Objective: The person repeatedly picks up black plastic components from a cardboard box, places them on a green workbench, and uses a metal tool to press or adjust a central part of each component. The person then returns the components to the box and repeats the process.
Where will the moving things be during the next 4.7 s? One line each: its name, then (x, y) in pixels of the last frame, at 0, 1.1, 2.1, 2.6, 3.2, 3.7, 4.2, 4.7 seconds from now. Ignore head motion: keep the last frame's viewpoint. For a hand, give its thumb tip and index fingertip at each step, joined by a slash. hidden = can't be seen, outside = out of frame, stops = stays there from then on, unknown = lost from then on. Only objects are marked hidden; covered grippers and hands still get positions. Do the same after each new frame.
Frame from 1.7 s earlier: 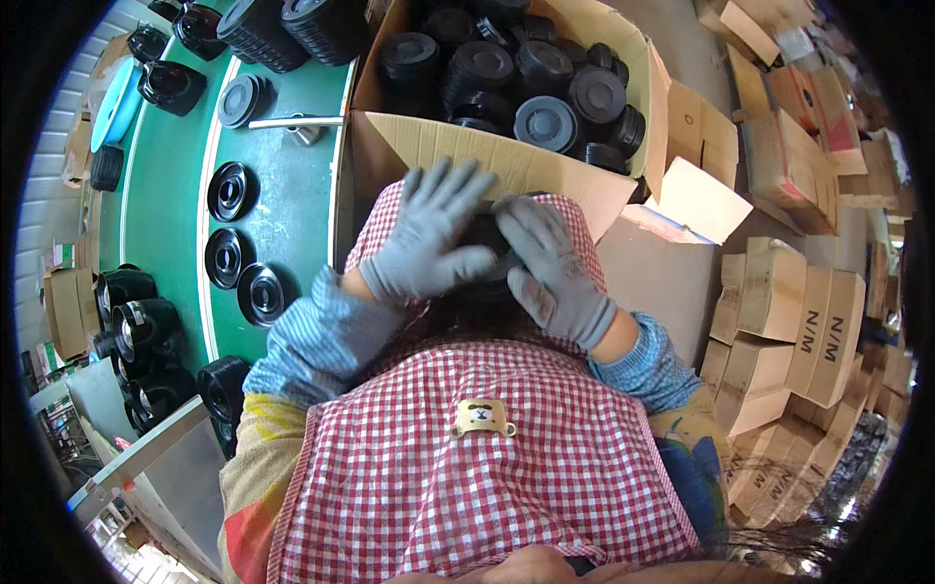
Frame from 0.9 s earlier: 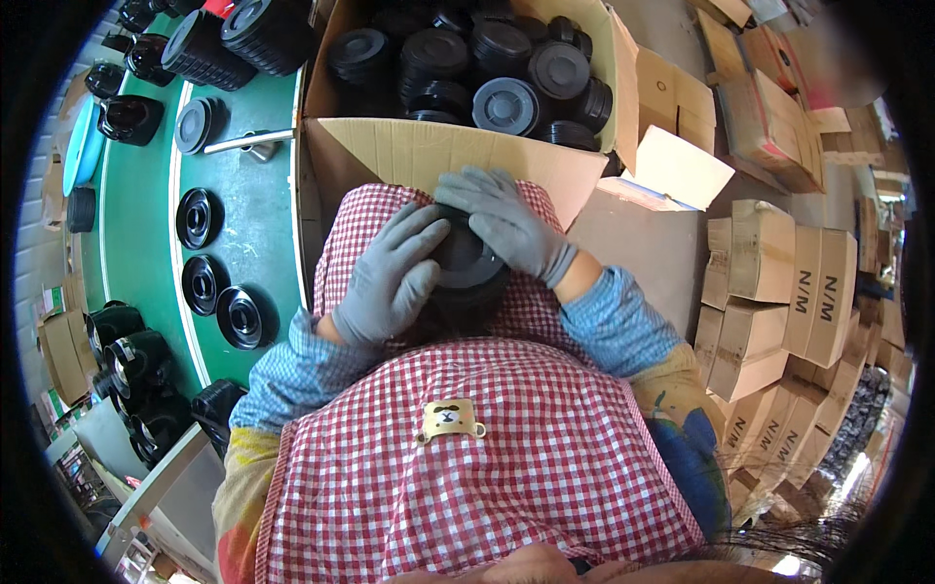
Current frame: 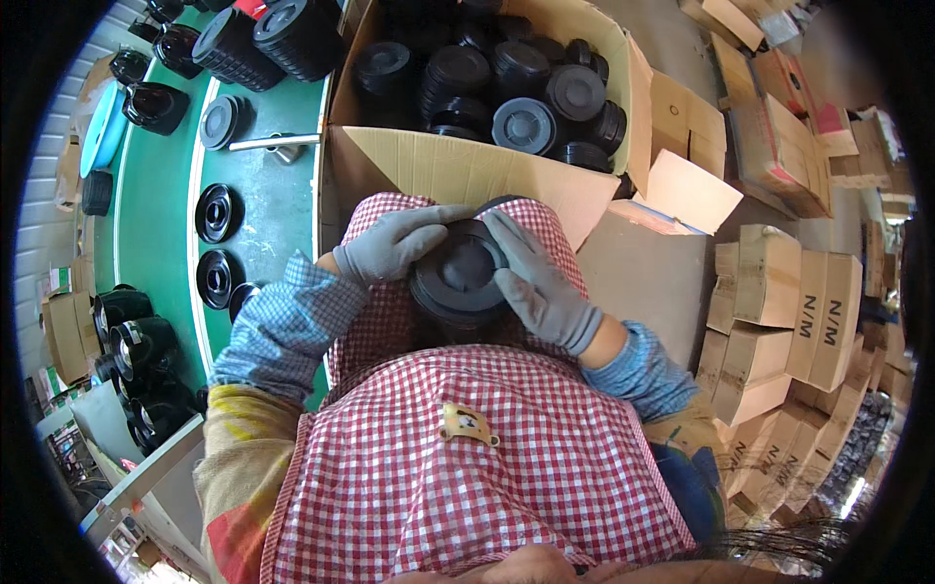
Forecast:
glossy black thermos jug: (465, 304) (468, 297) (455, 307) (446, 311) (453, 304) (464, 312) (476, 322) (472, 317)
round black plastic base cap: (466, 269) (473, 264) (459, 272) (450, 279) (459, 271) (472, 265) stops
left hand: (439, 230)/(462, 207) (493, 250)/(521, 228) (497, 224)/(504, 218) (507, 235)/(507, 232) (507, 232)/(523, 217) (427, 221)/(451, 212) (392, 192)/(433, 186) (443, 300)/(469, 209)
right hand: (495, 280)/(492, 216) (500, 308)/(449, 272) (463, 335)/(416, 291) (459, 331)/(412, 295) (459, 319)/(414, 267) (531, 273)/(504, 208) (558, 265)/(540, 211) (502, 319)/(488, 232)

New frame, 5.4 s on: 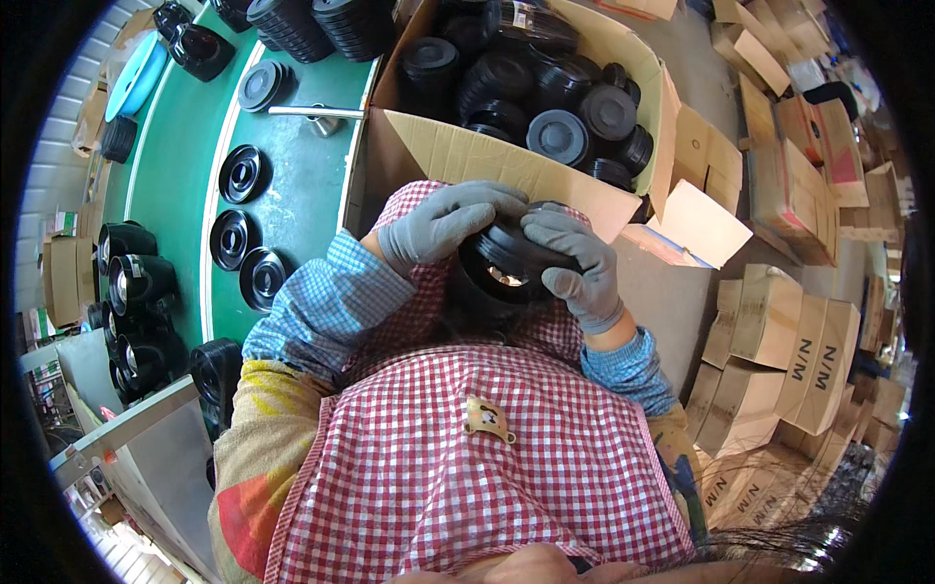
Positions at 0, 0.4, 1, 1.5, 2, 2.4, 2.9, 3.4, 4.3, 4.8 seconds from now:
glossy black thermos jug: (497, 295) (490, 295) (498, 289) (497, 292) (505, 282) (501, 274) (490, 269) (496, 273) (488, 267) (503, 270)
round black plastic base cap: (523, 245) (505, 262) (513, 249) (503, 245) (510, 208) (473, 138) (277, 214) stops
round black plastic base cap: hidden hidden hidden hidden hidden hidden hidden hidden (282, 207) (532, 197)
left hand: (487, 205)/(520, 213) (488, 223)/(515, 230) (476, 229)/(504, 176) (501, 254)/(492, 161) (525, 299)/(539, 216) (446, 178)/(449, 125) (229, 204)/(222, 197) (201, 341)/(201, 325) (239, 207)/(238, 183) (485, 136)/(528, 158)
right hand: (540, 288)/(530, 237) (524, 300)/(518, 257) (568, 248)/(545, 201) (539, 275)/(510, 224) (552, 229)/(524, 192) (565, 171)/(565, 128) (544, 223)/(531, 193) (552, 242)/(534, 211) (553, 224)/(533, 168) (592, 241)/(549, 195)

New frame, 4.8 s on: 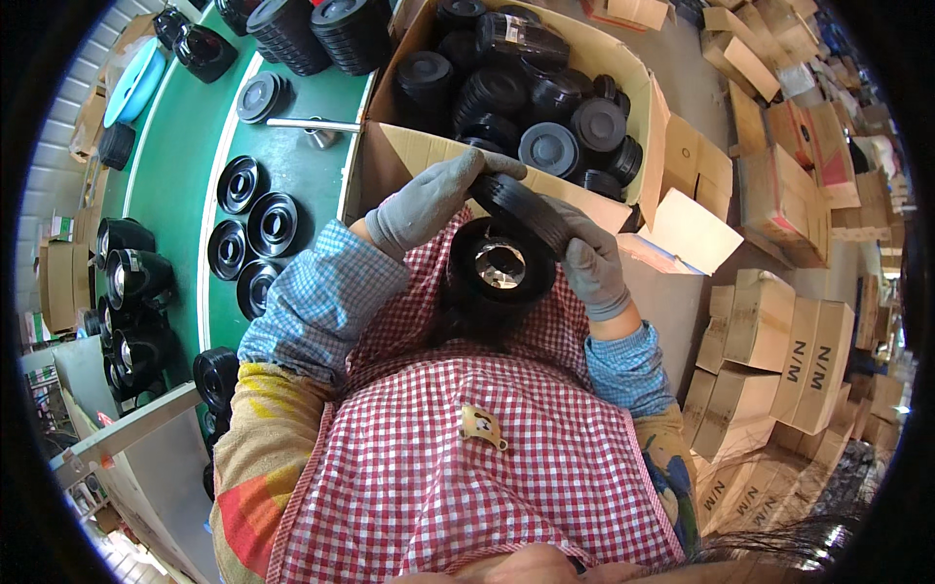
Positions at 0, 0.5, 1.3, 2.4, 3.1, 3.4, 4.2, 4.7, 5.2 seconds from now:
glossy black thermos jug: (494, 285) (489, 304) (488, 308) (492, 305) (501, 301) (504, 311) (482, 303) (487, 301) (489, 297)
round black plastic base cap: (522, 213) (504, 271) (498, 269) (496, 259) (507, 259) (505, 269) (492, 259) (501, 268) (496, 271)
left hand: (476, 154)/(518, 174) (482, 239)/(496, 253) (480, 240)/(496, 222) (500, 278)/(495, 192) (516, 292)/(524, 268) (502, 302)/(516, 291) (455, 227)/(472, 206) (508, 227)/(525, 212) (518, 232)/(526, 230)
right hand: (581, 255)/(539, 210) (532, 291)/(514, 270) (518, 274)/(506, 237) (525, 298)/(509, 247) (556, 210)/(496, 216) (544, 247)/(496, 223) (523, 274)/(526, 166) (518, 312)/(487, 235) (515, 314)/(468, 263)

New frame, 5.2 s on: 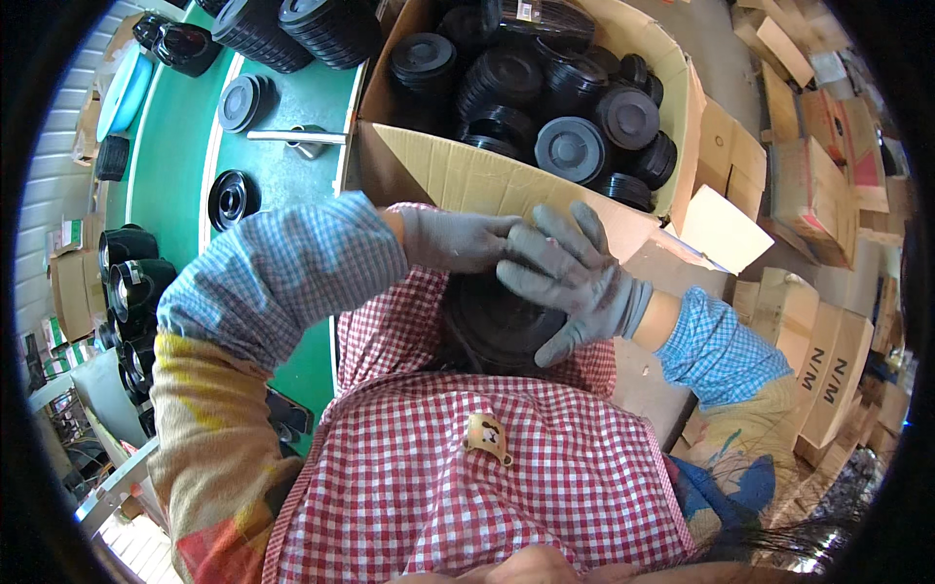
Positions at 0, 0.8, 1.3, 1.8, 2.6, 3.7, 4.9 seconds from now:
glossy black thermos jug: (494, 336) (493, 341) (491, 338) (496, 330) (482, 338) (489, 331) (512, 351)
metal T-handle tool: (304, 140) (304, 140) (304, 140) (304, 140) (304, 140) (304, 140) (524, 299)
left hand: (532, 259)/(543, 253) (543, 288)/(568, 258) (526, 292)/(545, 277) (532, 277)/(546, 255) (529, 286)/(528, 286) (381, 192)/(384, 154) (500, 346)/(504, 316)
right hand: (520, 359)/(470, 304) (513, 358)/(465, 318) (524, 360)/(468, 320) (519, 342)/(470, 298) (494, 383)/(432, 347) (534, 307)/(538, 256) (552, 272)/(521, 257)

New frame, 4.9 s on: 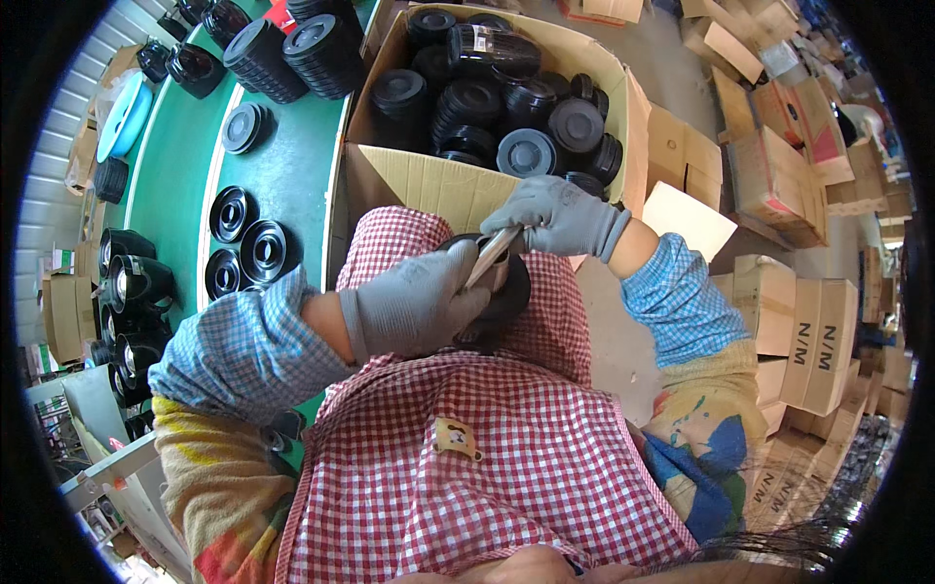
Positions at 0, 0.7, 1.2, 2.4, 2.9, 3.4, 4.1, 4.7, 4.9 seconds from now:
glossy black thermos jug: (486, 310) (496, 310) (486, 303) (320, 213) (167, 200) (173, 120) stops
metal T-handle tool: (491, 263) (489, 276) (499, 273) (505, 166) (290, 183) (283, 186) stops
glossy black thermos jug: (126, 248) (126, 248) (126, 248) (126, 248) (126, 248) (126, 248) (121, 224) (353, 166) (410, 250)
left hand: (473, 297)/(474, 274) (468, 306)/(476, 265) (471, 274)/(485, 253) (305, 276)/(302, 257) (179, 245)/(183, 238) (182, 120)/(181, 132) (121, 220)/(114, 210) (277, 231)/(262, 209) (313, 269)/(335, 236)
right hand: (512, 241)/(484, 230) (513, 280)/(498, 257) (500, 297)/(482, 250) (521, 188)/(519, 174) (310, 189)/(317, 159) (445, 176)/(445, 157) (532, 210)/(534, 191) (456, 294)/(476, 139) (460, 375)/(546, 214)

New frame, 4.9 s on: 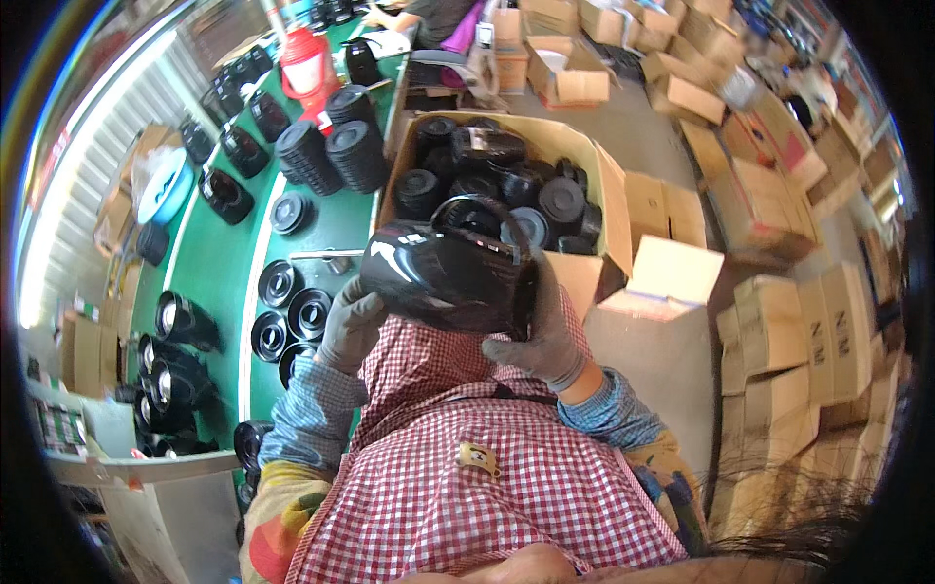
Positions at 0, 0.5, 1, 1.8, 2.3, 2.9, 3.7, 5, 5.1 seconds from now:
glossy black thermos jug: (447, 277) (469, 297) (501, 341) (492, 327) (481, 320) (463, 300) (486, 328) (495, 337) (497, 334)
round black plastic base cap: (270, 336) (270, 336) (270, 336) (270, 336) (279, 340) (460, 235) (490, 300) stops
left hand: (373, 297)/(389, 275) (392, 311)/(408, 283) (460, 367)/(465, 354) (456, 313)/(473, 287) (265, 347)/(257, 347) (444, 254)/(447, 218) (479, 293)/(489, 290) (485, 314)/(490, 299) (486, 315)/(495, 297)
right hand: (489, 360)/(536, 241) (506, 376)/(542, 275) (537, 287)/(512, 264) (533, 302)/(530, 275) (503, 280)/(494, 257) (500, 214)/(473, 228) (508, 301)/(512, 302) (505, 298)/(491, 278) (507, 300)/(489, 279)

